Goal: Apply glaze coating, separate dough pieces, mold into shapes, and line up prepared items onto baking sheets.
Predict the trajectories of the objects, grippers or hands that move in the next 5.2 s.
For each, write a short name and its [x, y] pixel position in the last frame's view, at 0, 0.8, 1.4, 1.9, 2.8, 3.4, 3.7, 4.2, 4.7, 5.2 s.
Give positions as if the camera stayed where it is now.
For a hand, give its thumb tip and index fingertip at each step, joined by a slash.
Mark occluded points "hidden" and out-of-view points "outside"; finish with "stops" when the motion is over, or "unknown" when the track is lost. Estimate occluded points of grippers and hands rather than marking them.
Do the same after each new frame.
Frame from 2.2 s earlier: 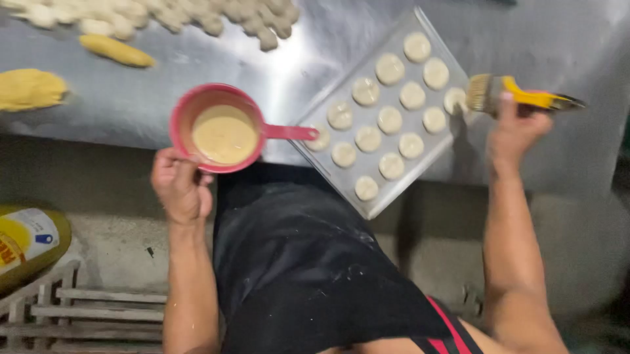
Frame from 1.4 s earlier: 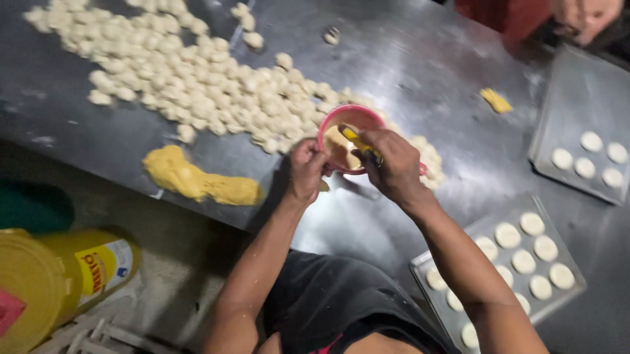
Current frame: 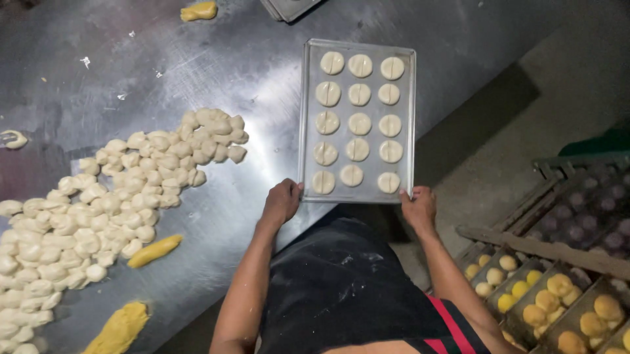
baking sheet of fifteen scored dough rounds: [358, 122] [399, 103] [446, 109] outside outside stops
stacked metal baking sheets: hidden [411, 106] [411, 106] [411, 106] [355, 93] [342, 99] stops
large lump of yellow dough: [118, 330] [118, 330] [118, 330] [118, 330] [118, 330] [118, 330] [111, 333] [130, 325] stops
roll of yellow dough: [155, 251] [155, 251] [155, 251] [155, 251] [155, 251] [134, 252] outside [137, 329] [158, 304] [116, 346]
left hand: [302, 182]/[295, 187] [368, 171]/[355, 184] [400, 150]/[380, 153] [296, 178]/[286, 180] [283, 176]/[268, 172] outside [127, 352]/outside [144, 329]/[144, 327] [183, 293]/[155, 286] [146, 325]/[120, 325]
right hand: [403, 186]/[416, 185] [476, 150]/[475, 148] [453, 174]/[453, 163] [473, 40]/[467, 38] [387, 128]/[393, 110] [156, 246]/[143, 236] [121, 347]/[79, 350] [162, 315]/[137, 314] [180, 296]/[160, 282] [127, 342]/[110, 336]

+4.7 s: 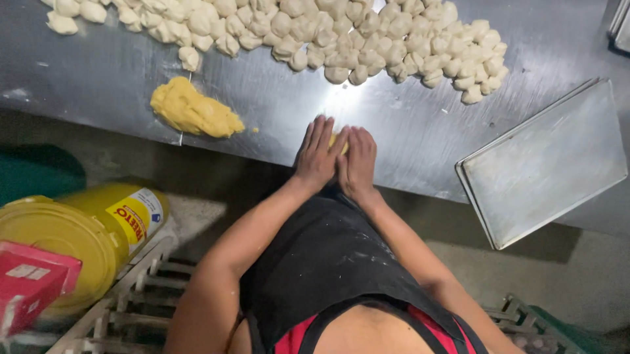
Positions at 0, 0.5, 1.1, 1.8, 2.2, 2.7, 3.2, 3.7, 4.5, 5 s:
roll of yellow dough: [338, 144] [273, 133] [367, 155] [402, 160] [394, 153] [382, 140] [385, 131] [385, 155] [391, 112] [386, 111]
small white dough piece: hidden hidden hidden hidden hidden hidden hidden hidden [395, 63] [359, 157]
left hand: [341, 155]/[347, 129] [275, 139]/[270, 118] [379, 199]/[387, 153] [383, 159]/[395, 143] [377, 175]/[382, 156] [380, 145]/[382, 107] [417, 131]/[418, 98] [390, 169]/[393, 150] [399, 68]/[400, 59] [359, 163]/[352, 150]
right hand: [339, 155]/[347, 130] [277, 139]/[278, 120] [399, 198]/[403, 185] [410, 176]/[412, 152] [389, 180]/[400, 153] [399, 146]/[424, 114] [420, 125]/[447, 99] [443, 189]/[450, 172] [460, 126]/[467, 117] [460, 127]/[467, 122]

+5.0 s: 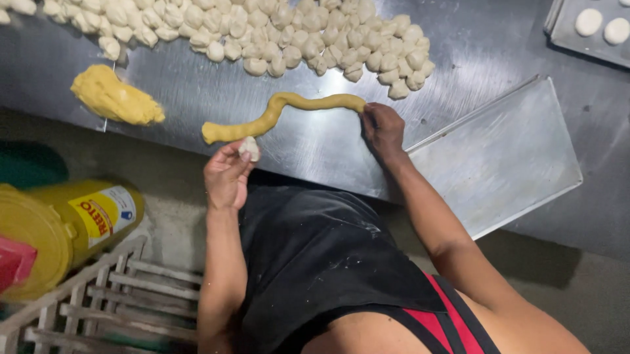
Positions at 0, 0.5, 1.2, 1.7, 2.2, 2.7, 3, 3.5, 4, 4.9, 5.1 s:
roll of yellow dough: [280, 101] [274, 95] [274, 95] [274, 95] [274, 95] [274, 95] [274, 95] [274, 95] [274, 95] [272, 87] [266, 86]
small white dough piece: [249, 149] [251, 105] [278, 103] [344, 124] [333, 159] [352, 140] [352, 145] [353, 162] [506, 101] [512, 88] [512, 88]
small white dough piece: hidden hidden hidden hidden hidden [260, 67] [200, 105] [221, 117] [253, 127] [242, 133] [238, 128]
left hand: [248, 155]/[242, 143] [256, 106]/[255, 99] [283, 108]/[290, 88] [342, 128]/[346, 117] [279, 89]/[280, 76] [260, 77]/[260, 72] [210, 106]/[195, 101] [232, 121]/[228, 107] [259, 131]/[252, 113] [241, 135]/[236, 123] [239, 133]/[234, 117]
right hand: [362, 113]/[367, 107] [349, 122]/[351, 103] [295, 113]/[289, 94] [352, 128]/[346, 116] [337, 162]/[331, 151] [352, 142]/[360, 142] [356, 113]/[389, 90] [359, 164]/[363, 152] [501, 108]/[511, 99] [336, 104]/[341, 91] [345, 105]/[345, 97]

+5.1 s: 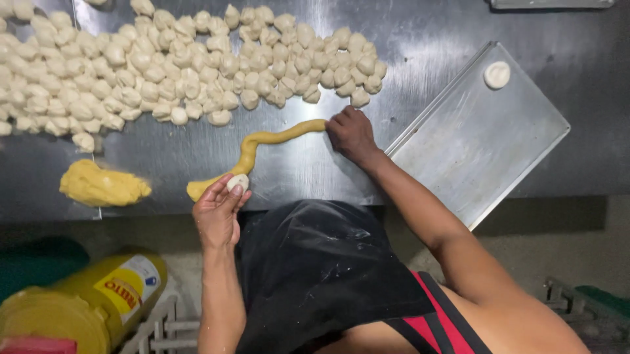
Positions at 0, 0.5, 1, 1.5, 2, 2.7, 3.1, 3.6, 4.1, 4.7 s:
roll of yellow dough: [251, 141] [249, 142] [249, 142] [249, 142] [249, 142] [249, 142] [249, 142] [249, 142] [249, 142] [265, 140]
small white dough piece: [237, 184] [293, 136] [304, 151] [352, 154] [351, 174] [339, 156] [341, 155] [499, 116] [518, 84] [518, 84]
small white dough piece: hidden hidden hidden hidden [295, 50] [222, 156] [226, 162] [284, 172] [285, 169] [247, 192]
left hand: [239, 188]/[232, 174] [299, 152]/[301, 130] [314, 153]/[316, 139] [337, 154]/[347, 146] [305, 69]/[308, 59] [230, 155]/[211, 147] [232, 169]/[224, 154] [285, 171]/[281, 161] [289, 174]/[281, 162] [249, 194]/[241, 184]
right hand: [331, 129]/[329, 122] [307, 154]/[307, 137] [321, 160]/[322, 138] [353, 164]/[350, 152] [350, 172]/[345, 167] [335, 131]/[358, 104] [342, 160]/[348, 136] [494, 117]/[499, 110] [465, 107]/[477, 98] [330, 121]/[330, 114]

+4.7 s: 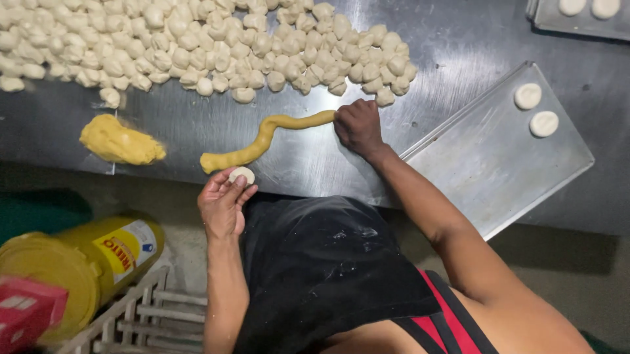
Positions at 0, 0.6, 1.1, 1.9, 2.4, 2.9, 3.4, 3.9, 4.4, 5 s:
roll of yellow dough: [268, 126] [260, 129] [260, 129] [260, 129] [260, 129] [260, 129] [260, 129] [260, 129] [252, 129] [259, 131]
small white dough piece: [241, 177] [268, 108] [286, 126] [346, 168] [350, 155] [353, 160] [464, 171] [560, 143] [513, 132] [513, 132]
small white dough piece: hidden hidden hidden [330, 88] [309, 103] [233, 150] [263, 147] [268, 151] [224, 189] [211, 143]
left hand: [242, 179]/[236, 168] [294, 129]/[293, 104] [309, 129]/[310, 121] [333, 116]/[342, 104] [318, 110]/[313, 97] [246, 151]/[238, 136] [265, 149]/[263, 137] [273, 156]/[266, 140] [226, 189]/[218, 178] [213, 142]/[214, 137]
right hand: [336, 119]/[337, 112] [308, 128]/[306, 114] [314, 148]/[306, 116] [346, 176]/[342, 161] [355, 160]/[360, 158] [354, 127]/[380, 101] [465, 176]/[466, 170] [527, 141]/[546, 134] [314, 122]/[312, 111] [303, 141]/[305, 129]

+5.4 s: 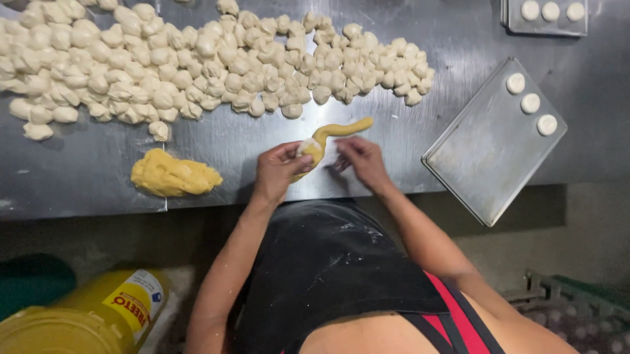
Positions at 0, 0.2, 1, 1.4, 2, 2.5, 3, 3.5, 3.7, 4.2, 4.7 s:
roll of yellow dough: [320, 138] [320, 138] [320, 138] [320, 138] [320, 138] [320, 138] [320, 138] [320, 138] [320, 138] [320, 138] [311, 161]
small white dough piece: [309, 149] [288, 147] [328, 150] [370, 154] [403, 177] [405, 161] [408, 163] [472, 147] [505, 117] [519, 111] [519, 111]
small white dough piece: hidden hidden hidden hidden hidden [334, 67] [299, 151] [306, 163] [315, 170] [320, 168] [287, 204]
left hand: [310, 161]/[308, 145] [287, 156]/[286, 140] [325, 156]/[324, 144] [363, 154]/[368, 147] [385, 153]/[390, 140] [333, 67]/[336, 59] [298, 154]/[292, 150] [310, 165]/[298, 153] [321, 174]/[308, 158] [325, 169]/[312, 155] [292, 205]/[281, 197]
right hand: [345, 145]/[340, 140] [385, 119]/[388, 110] [334, 154]/[332, 141] [381, 157]/[378, 143] [407, 179]/[398, 163] [402, 163]/[406, 159] [401, 132]/[422, 107] [475, 149]/[476, 142] [498, 125]/[508, 114] [438, 127]/[442, 119] [365, 139]/[365, 135]

